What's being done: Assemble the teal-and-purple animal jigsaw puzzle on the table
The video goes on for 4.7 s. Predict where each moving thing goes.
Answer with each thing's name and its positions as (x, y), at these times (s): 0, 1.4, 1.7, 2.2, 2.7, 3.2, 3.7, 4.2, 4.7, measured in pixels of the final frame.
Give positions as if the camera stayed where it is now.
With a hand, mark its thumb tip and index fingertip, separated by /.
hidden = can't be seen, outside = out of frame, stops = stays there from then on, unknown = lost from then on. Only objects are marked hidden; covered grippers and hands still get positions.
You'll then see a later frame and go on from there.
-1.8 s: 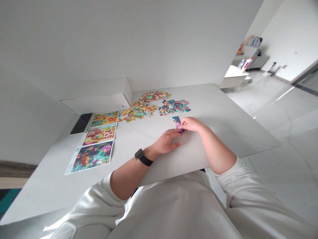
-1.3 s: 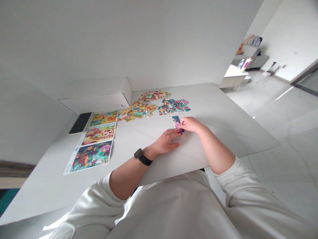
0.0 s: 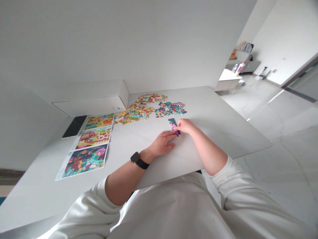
green and purple puzzle piece: hidden (184, 112) (184, 112) (189, 113) (183, 112) (175, 120) (175, 128) (178, 133) (180, 140)
left hand: (175, 144)/(178, 137) (166, 127)/(163, 131) (166, 127)/(161, 131) (164, 125)/(161, 129) (159, 122)/(159, 128) (161, 122)/(158, 130) (166, 125)/(162, 131) (167, 125)/(164, 130) (167, 126)/(163, 139)
right hand: (174, 129)/(178, 129) (184, 112)/(185, 111) (184, 115)/(185, 112) (189, 117)/(189, 111) (181, 114)/(182, 108) (175, 121)/(175, 116) (175, 125)/(174, 122) (177, 131)/(180, 127) (177, 138)/(180, 134)

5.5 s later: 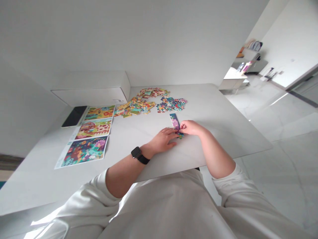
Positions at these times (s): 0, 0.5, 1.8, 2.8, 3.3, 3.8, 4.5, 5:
teal-blue puzzle piece: hidden hidden hidden (170, 101) (170, 99) (171, 93) (173, 116) (165, 128)
left hand: (176, 144)/(181, 138) (176, 144)/(181, 137) (162, 119)/(162, 122) (149, 119)/(149, 113) (150, 120)/(150, 115) (151, 117)/(148, 123) (159, 123)/(156, 125) (164, 129)/(161, 128)
right hand: (180, 132)/(181, 131) (181, 130)/(180, 129) (184, 118)/(180, 115) (170, 103)/(168, 100) (171, 102)/(169, 100) (171, 92)/(175, 92) (174, 116)/(177, 117) (166, 127)/(168, 127)

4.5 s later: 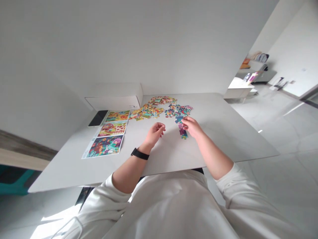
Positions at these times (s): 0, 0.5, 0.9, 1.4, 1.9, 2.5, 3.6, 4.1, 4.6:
teal-blue puzzle piece: (179, 120) (172, 130) stops
left hand: (167, 126)/(164, 128) (171, 131)/(168, 130) (171, 132)/(167, 133) (172, 132)/(167, 133) (172, 133)/(167, 134) (171, 132)/(166, 133) (172, 133)/(170, 132) stops
right hand: (180, 120)/(183, 121) (173, 129)/(174, 129) (177, 124)/(178, 126) (173, 131)/(177, 132) (173, 130)/(177, 131) (174, 127)/(177, 127) (173, 132)/(175, 130) (172, 132)/(175, 129) (173, 130)/(175, 129)

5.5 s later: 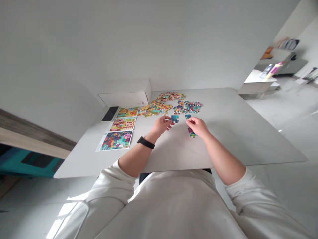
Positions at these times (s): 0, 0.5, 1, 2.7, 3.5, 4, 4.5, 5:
teal puzzle piece with orange markings: hidden hidden hidden (186, 101) (174, 112) (172, 112) (180, 113) (179, 117)
left hand: (174, 121)/(171, 120) (170, 121)/(169, 117) (172, 121)/(174, 120) (168, 116)/(170, 111) (172, 113)/(170, 117) (170, 112)/(166, 116) (170, 117)/(169, 114) (172, 124)/(174, 119)
right hand: (187, 122)/(187, 124) (191, 120)/(189, 119) (188, 123)/(185, 120) (184, 104)/(185, 102) (175, 112)/(177, 112) (175, 116)/(174, 112) (181, 114)/(178, 113) (182, 119)/(178, 118)

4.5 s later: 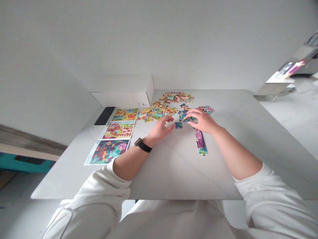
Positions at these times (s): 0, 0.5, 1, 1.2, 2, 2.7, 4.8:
green and purple puzzle piece: (203, 151) (203, 151) (203, 151) (203, 151) (203, 152) (207, 155) (208, 156)
teal-blue puzzle piece: (178, 125) (179, 125) (179, 125) (178, 125) (174, 126) (174, 126) (171, 126)
teal puzzle piece with orange markings: (187, 120) (185, 124) (185, 125) (184, 125) (180, 126) stops
left hand: (174, 125)/(174, 121) (176, 132)/(180, 126) (176, 133)/(179, 128) (176, 132)/(179, 127) (171, 128)/(176, 127) (170, 128)/(175, 127) unknown
right hand: (189, 122)/(184, 120) (189, 126)/(184, 126) (189, 127)/(184, 126) (187, 128)/(182, 127) (194, 133)/(192, 125) (198, 135)/(193, 127) (181, 110)/(186, 104)

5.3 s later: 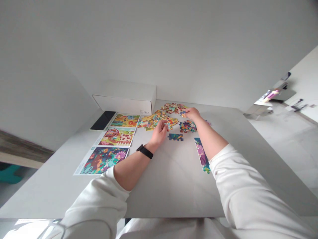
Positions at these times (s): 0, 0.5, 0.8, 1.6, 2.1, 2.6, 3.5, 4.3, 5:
dark blue puzzle piece with orange patch: (184, 114) (180, 131) (179, 135) (166, 132) (166, 136) stops
left hand: (167, 125)/(167, 123) (177, 131)/(174, 129) (176, 132)/(172, 132) (163, 130)/(164, 128) (164, 135)/(164, 133) (166, 137)/(167, 133) (167, 140)/(169, 137) (168, 136)/(169, 135) (162, 123)/(160, 128)
right hand: (183, 116)/(184, 115) (180, 133)/(185, 134) (180, 133)/(183, 134) (180, 139)/(176, 137) (180, 140)/(176, 139) (180, 140)/(176, 139) (179, 140)/(175, 140) (182, 136)/(178, 134) (188, 128)/(185, 122)

